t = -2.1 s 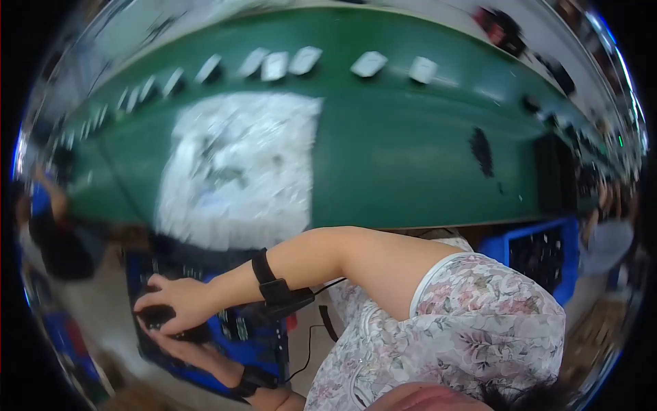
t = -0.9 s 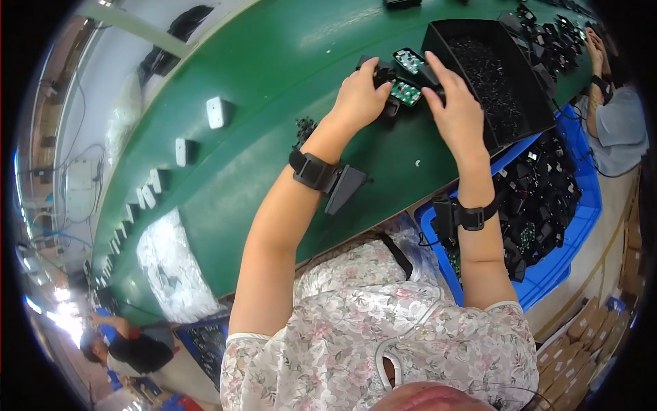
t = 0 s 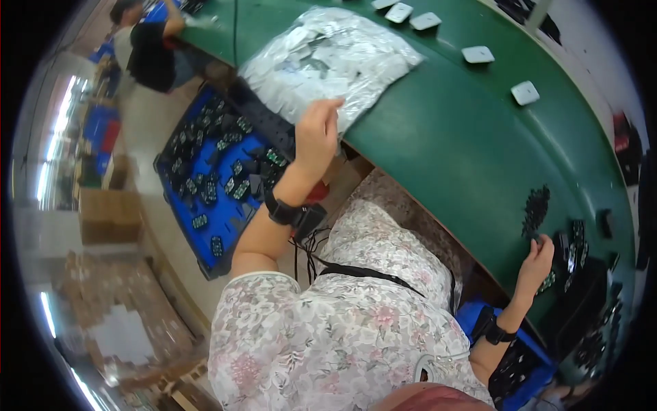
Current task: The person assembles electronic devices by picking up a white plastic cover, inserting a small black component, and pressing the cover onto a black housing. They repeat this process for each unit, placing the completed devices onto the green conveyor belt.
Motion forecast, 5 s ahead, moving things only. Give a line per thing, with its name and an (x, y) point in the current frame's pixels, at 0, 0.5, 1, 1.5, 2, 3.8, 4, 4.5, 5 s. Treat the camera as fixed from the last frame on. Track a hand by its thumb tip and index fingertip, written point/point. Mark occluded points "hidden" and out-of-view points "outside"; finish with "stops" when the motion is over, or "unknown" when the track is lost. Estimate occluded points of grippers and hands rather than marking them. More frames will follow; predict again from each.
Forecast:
white plastic cover: hidden hidden (391, 21) (500, 128) (510, 131) (511, 128) (512, 136) (516, 141) (472, 134)
small black component: hidden hidden hidden (518, 140) hidden (505, 132) (503, 138) (506, 135) (467, 133)
left hand: (332, 112)/(340, 102) (366, 62)/(345, 53) (388, 22)/(384, 11) (495, 126)/(502, 117) (501, 138)/(509, 137) (500, 133)/(500, 122) (502, 135)/(503, 126) (499, 130)/(505, 123) (472, 113)/(470, 115)
right hand: (536, 240)/(541, 236) (552, 243)/(554, 242) (572, 221)/(572, 220) (523, 138)/(523, 133) (514, 142)/(517, 138) (514, 141)/(521, 140) (507, 145)/(520, 136) (506, 142)/(514, 146) (599, 202)/(606, 181)

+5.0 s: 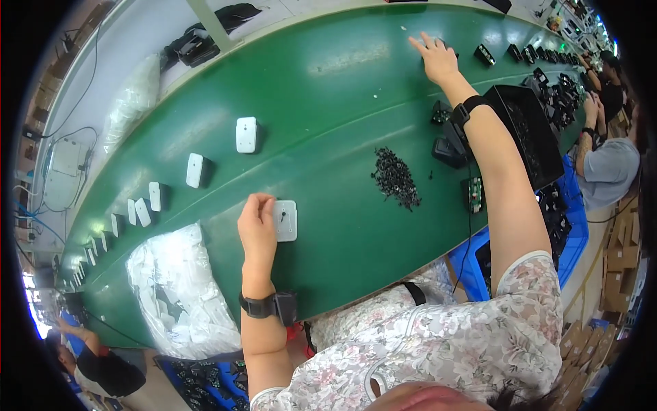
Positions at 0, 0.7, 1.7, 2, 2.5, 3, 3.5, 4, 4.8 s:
white plastic cover: (284, 220) (302, 205) hidden hidden (292, 102) (277, 120) stops
black housing: (445, 47) (342, 130) (305, 199) (313, 192) (292, 116) (299, 110) hidden hidden hidden
small black component: (283, 215) (310, 195) hidden hidden hidden hidden hidden hidden hidden
small black component: hidden hidden hidden hidden hidden hidden hidden (373, 157) (349, 162)
left hand: (267, 199)/(267, 200) (310, 213)/(299, 188) (288, 223)/(295, 197) (309, 215)/(295, 190) (284, 106)/(288, 112) (285, 131)/(267, 129) (181, 269)/(180, 266) (180, 268)/(164, 263) (142, 284)/(144, 282)
right hand: (428, 56)/(410, 36) (350, 136)/(345, 116) (324, 195)/(297, 185) (317, 188)/(295, 178) (363, 190)/(364, 165) (378, 165)/(374, 160) (386, 150)/(391, 147) (375, 159)/(370, 153) (353, 161)/(357, 163)

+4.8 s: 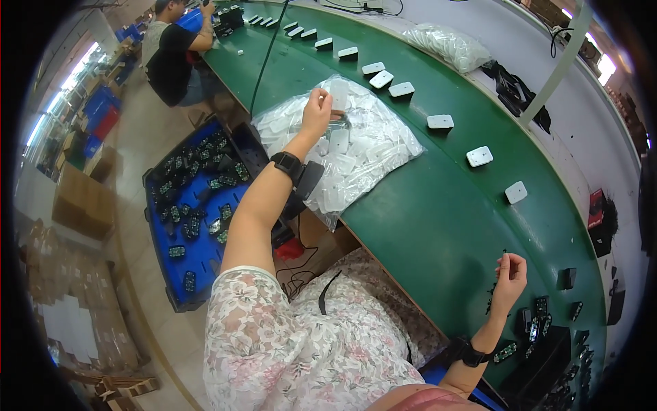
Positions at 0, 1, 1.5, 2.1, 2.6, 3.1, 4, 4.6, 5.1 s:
white plastic cover: (338, 97) (489, 243) (491, 240) (490, 240) (488, 248) (495, 231) (494, 233) (490, 236) (494, 233)
small black component: (505, 252) (492, 243) (487, 242) (489, 241) (485, 248) (487, 245) (490, 238) stops
left hand: (332, 95)/(332, 97) (485, 235)/(488, 230) (481, 241)/(489, 232) (485, 240)/(488, 236) (485, 243)/(487, 241) (488, 234)/(488, 231) stops
right hand: (507, 254)/(505, 258) (496, 249)/(496, 252) (489, 250)/(490, 252) (495, 249)/(498, 252) (486, 251)/(496, 246) (488, 244)/(495, 240) (490, 243)/(498, 240) (503, 250)/(508, 247) (489, 245)/(498, 241)

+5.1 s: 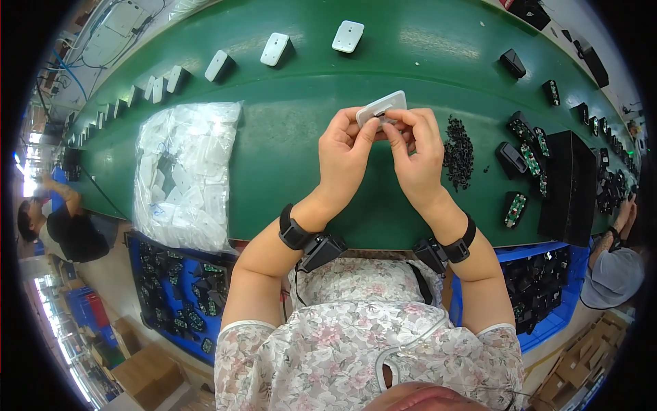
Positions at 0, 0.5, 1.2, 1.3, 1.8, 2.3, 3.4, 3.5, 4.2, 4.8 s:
white plastic cover: (381, 109) (383, 109) (393, 141) (394, 138) (338, 130) (351, 131) hidden hidden hidden hidden
black housing: (512, 64) (512, 64) (512, 64) (512, 64) (512, 64) (470, 82) (341, 139) (341, 139) (350, 133) (352, 136)
small black component: (380, 115) (381, 118) (354, 122) (350, 122) (335, 125) hidden hidden hidden hidden hidden
left hand: (374, 119)/(374, 111) (374, 120)/(374, 111) (380, 142)/(383, 133) (380, 138)/(384, 124) (329, 108)/(334, 109) (355, 149)/(345, 108) (325, 143)/(349, 120) (325, 143)/(349, 120) (326, 143)/(350, 124) (322, 149)/(346, 128)
right hand: (387, 125)/(392, 114) (386, 124)/(392, 117) (390, 146)/(401, 139) (390, 142)/(402, 136) (485, 97)/(508, 89) (478, 91)/(486, 76) (373, 141)/(360, 118) (374, 142)/(361, 119) (379, 142)/(365, 119) (377, 144)/(357, 123)

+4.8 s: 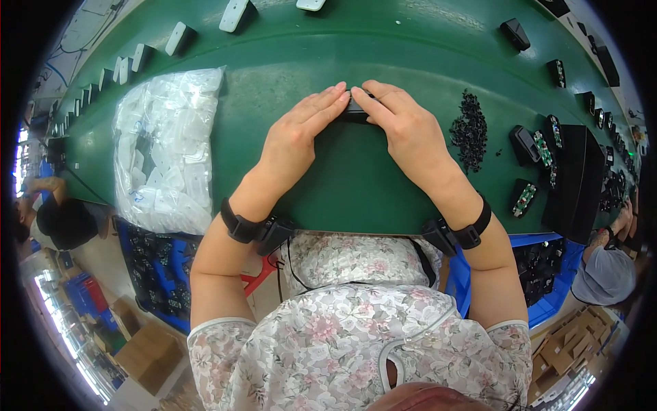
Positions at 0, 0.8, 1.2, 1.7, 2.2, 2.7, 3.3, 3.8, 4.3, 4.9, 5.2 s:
white plastic cover: hidden hidden hidden hidden hidden (390, 87) (395, 88) (381, 87) (382, 99) (364, 88) (344, 97)
black housing: (355, 107) (373, 13) (367, 15) hidden hidden hidden hidden hidden hidden hidden hidden
small black component: hidden hidden hidden hidden (442, 105) (398, 89) (390, 94) hidden hidden (363, 84) (346, 91)
left hand: (318, 119)/(347, 95) outside/(367, 8) (363, 26)/(341, 12) (174, 155)/(171, 144) (158, 147)/(156, 149) (361, 93)/(382, 77) (375, 103)/(372, 80) (366, 103)/(359, 94) (360, 104)/(354, 95) (329, 74)/(335, 68) (335, 71)/(337, 67)
right hand: (381, 115)/(360, 90) (494, 107)/(495, 98) (501, 150)/(505, 139) (511, 143)/(512, 142) (452, 108)/(448, 100) (405, 93)/(406, 91) (402, 102)/(408, 100) (384, 99)/(388, 99) (379, 106)/(399, 84) (365, 98)/(375, 87) (407, 77)/(409, 74)

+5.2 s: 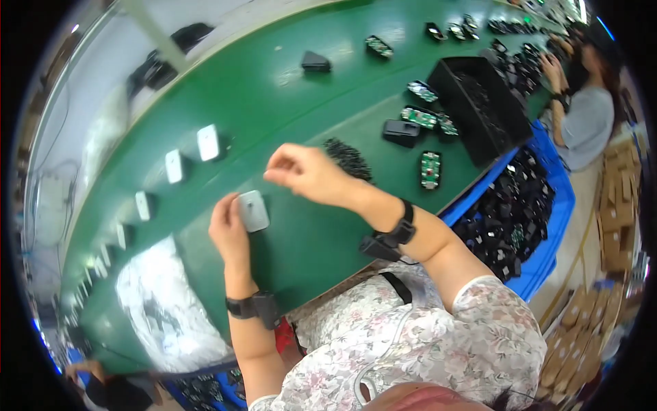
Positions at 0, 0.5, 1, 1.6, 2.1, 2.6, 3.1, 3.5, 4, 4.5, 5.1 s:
white plastic cover: (253, 211) (266, 206) (276, 202) (280, 195) (277, 187) (274, 180) (272, 173) (276, 111) (259, 102) (250, 108) (250, 108)
black housing: (316, 63) (316, 63) (338, 66) (275, 157) (274, 201) (274, 201) (265, 165) (281, 122) (267, 112) hidden hidden
small black component: (250, 207) (264, 203) (276, 200) (286, 191) hidden hidden hidden hidden hidden hidden hidden
left hand: (236, 197)/(237, 193) (275, 222)/(255, 196) (277, 219)/(266, 195) (265, 201)/(259, 181) (261, 209)/(268, 188) (265, 214)/(269, 191) (269, 177)/(261, 166) (272, 116)/(275, 119) (259, 104)/(254, 118) (207, 230)/(199, 225) (175, 295)/(163, 294)
right hand: (269, 173)/(273, 167) (341, 91)/(340, 83) (341, 72)/(341, 57) (295, 153)/(279, 136) (297, 189)/(275, 179) (297, 193)/(277, 183) (275, 162)/(266, 150) (321, 124)/(323, 105) (353, 172)/(354, 161) (355, 159)/(358, 153) (356, 148)/(358, 146)

